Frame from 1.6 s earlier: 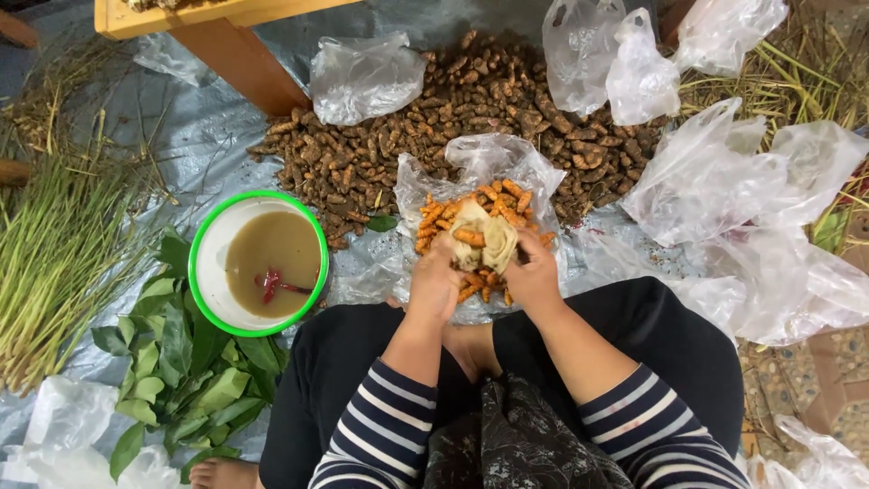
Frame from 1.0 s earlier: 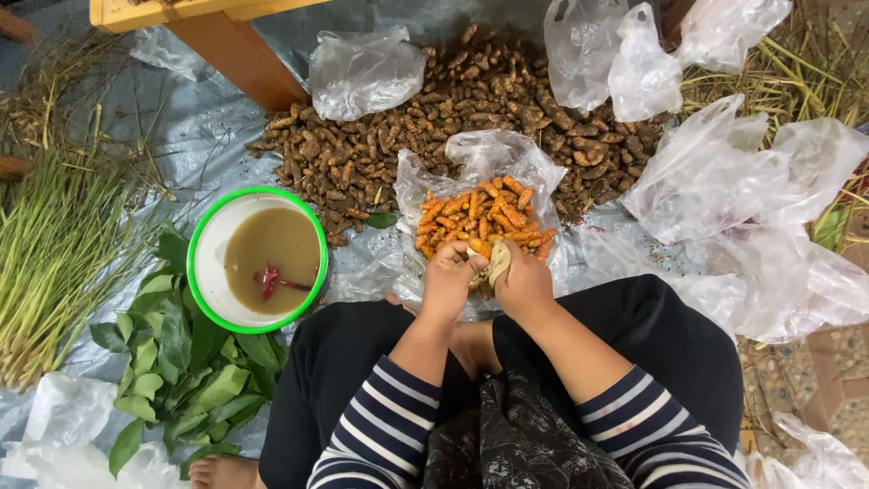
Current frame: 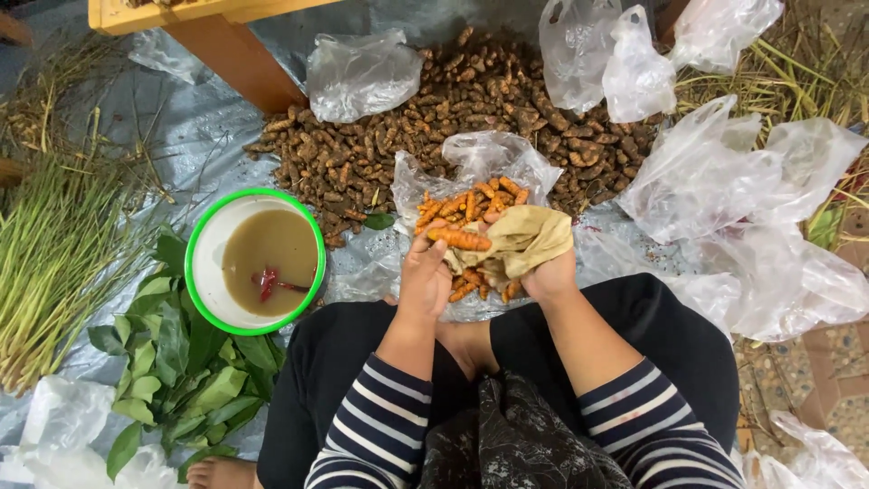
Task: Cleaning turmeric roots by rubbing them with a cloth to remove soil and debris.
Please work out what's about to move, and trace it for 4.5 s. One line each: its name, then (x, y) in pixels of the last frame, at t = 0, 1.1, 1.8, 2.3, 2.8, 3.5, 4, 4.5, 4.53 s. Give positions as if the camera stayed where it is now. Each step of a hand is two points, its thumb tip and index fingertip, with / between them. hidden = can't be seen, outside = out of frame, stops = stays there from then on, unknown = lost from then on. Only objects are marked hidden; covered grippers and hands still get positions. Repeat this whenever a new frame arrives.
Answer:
beige cloth: (527, 236) (503, 236) (500, 246) (525, 227) (525, 233) (502, 242) (502, 245) stops
long orange turmeric root: (459, 239) (460, 233) (481, 264) (487, 235) (506, 238) (490, 232) stops
left hand: (446, 239)/(444, 219) (451, 239)/(445, 227) (510, 272)/(484, 252) (479, 256)/(480, 237) (493, 263)/(488, 240) (483, 256)/(482, 244) stops
right hand: (520, 222)/(499, 208) (508, 232)/(502, 224) (516, 245)/(500, 240) (496, 225)/(494, 205) (501, 235)/(501, 215) (501, 238)/(498, 217) (511, 243)/(501, 234) (512, 240)/(491, 242) (512, 239)/(492, 242)

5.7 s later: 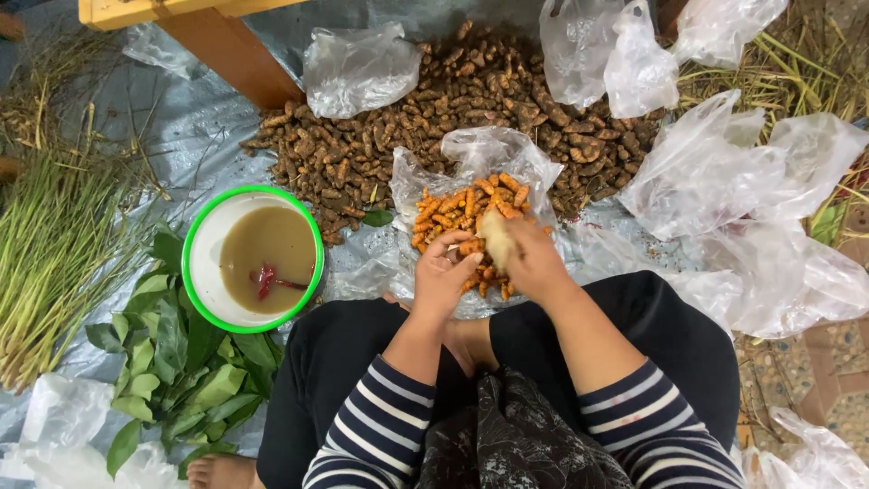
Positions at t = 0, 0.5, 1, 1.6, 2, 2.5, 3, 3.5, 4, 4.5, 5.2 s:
beige cloth: (496, 239) (501, 242) (512, 255) (507, 231) (473, 244) (470, 249) (482, 264) (495, 281) (480, 260) (508, 220) (510, 261)
long orange turmeric root: (470, 247) (472, 240) (511, 221) (515, 206) hidden hidden hidden (482, 238) (468, 246) (461, 238) (457, 226)
left hand: (477, 254)/(466, 232) (466, 246)/(456, 227) (503, 279)/(497, 266) (438, 235)/(447, 242) (464, 246)/(447, 229) (454, 247)/(460, 234) (466, 249)/(472, 247) (465, 247)/(459, 216) (472, 252)/(464, 236) (460, 239)/(449, 235) (431, 229)/(428, 233)
right hand: (508, 237)/(495, 225) (518, 230)/(496, 217) (525, 219)/(518, 223) (528, 224)/(525, 202) (479, 256)/(487, 242) (479, 250)/(484, 239) (500, 236)/(493, 257) (507, 235)/(486, 251) (493, 247)/(487, 264) (521, 227)/(507, 220) (514, 231)/(521, 207)

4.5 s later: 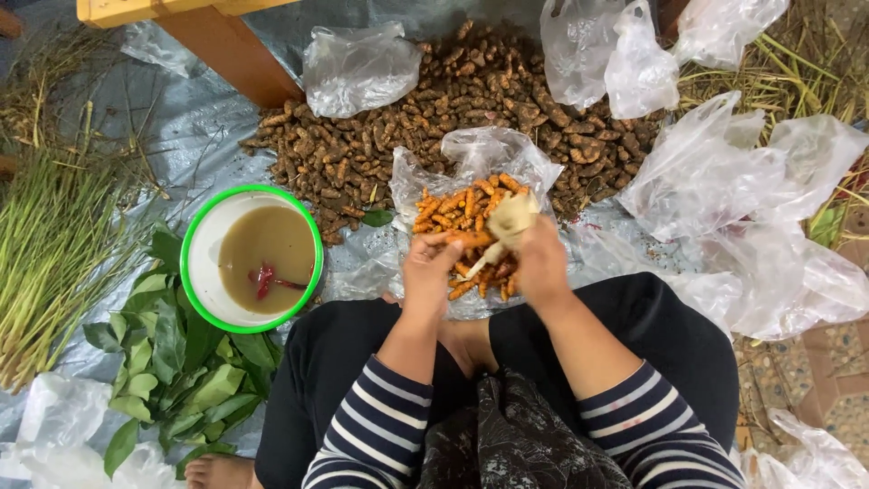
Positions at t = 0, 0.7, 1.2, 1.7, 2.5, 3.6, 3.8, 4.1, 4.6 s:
beige cloth: (509, 223) (510, 264) (520, 262) outside (496, 221) (509, 273) (579, 241) (560, 246) (607, 270)
long orange turmeric root: (462, 240) (458, 229) (488, 217) outside hidden hidden hidden hidden hidden
left hand: (461, 242)/(449, 238) (431, 231)/(428, 236) (445, 233)/(456, 222) (452, 211)/(462, 201) (478, 244)/(479, 223) (444, 235)/(441, 218) (426, 227)/(422, 215) (464, 240)/(464, 232) (443, 214)/(429, 207)
right hand: (523, 231)/(508, 223) (515, 235)/(522, 210) (517, 230)/(519, 211) outside (515, 189)/(516, 176) (546, 278)/(541, 274) (624, 265)/(616, 239) (572, 253)/(586, 221) (668, 232)/(640, 216)

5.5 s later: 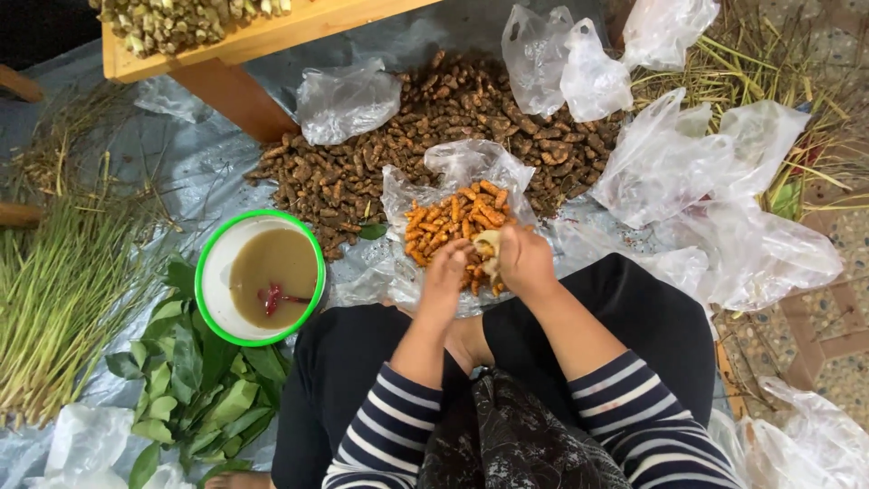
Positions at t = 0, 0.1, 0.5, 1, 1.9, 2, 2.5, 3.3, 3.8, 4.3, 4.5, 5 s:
beige cloth: (489, 250) (491, 241) (474, 259) (461, 251) (490, 257) (491, 258) (483, 245) (479, 249) (497, 252) (482, 266) (485, 257) (476, 259)
orange turmeric root: (475, 250) (485, 264) (482, 230) hidden hidden hidden (485, 253) (490, 246) (477, 247) hidden hidden hidden
left hand: (471, 257)/(470, 245) (507, 285)/(497, 276) (450, 265)/(449, 236) (463, 255)/(454, 240) (469, 259)/(480, 243) (479, 263)/(478, 241) (473, 266)/(464, 246) (486, 263)/(478, 247) (479, 261)/(483, 254) (485, 271)/(489, 267) (486, 270)/(486, 257) (477, 272)/(487, 273)
right hand: (503, 234)/(501, 243) (517, 224)/(506, 243) (499, 228)/(493, 214) (473, 258)/(473, 253) (507, 239)/(503, 238) (511, 239)/(506, 240) (489, 245)/(497, 240) (499, 245)/(495, 241) (523, 238)/(506, 241) (488, 244)/(483, 247) (498, 240)/(487, 243) (478, 250)/(482, 255)

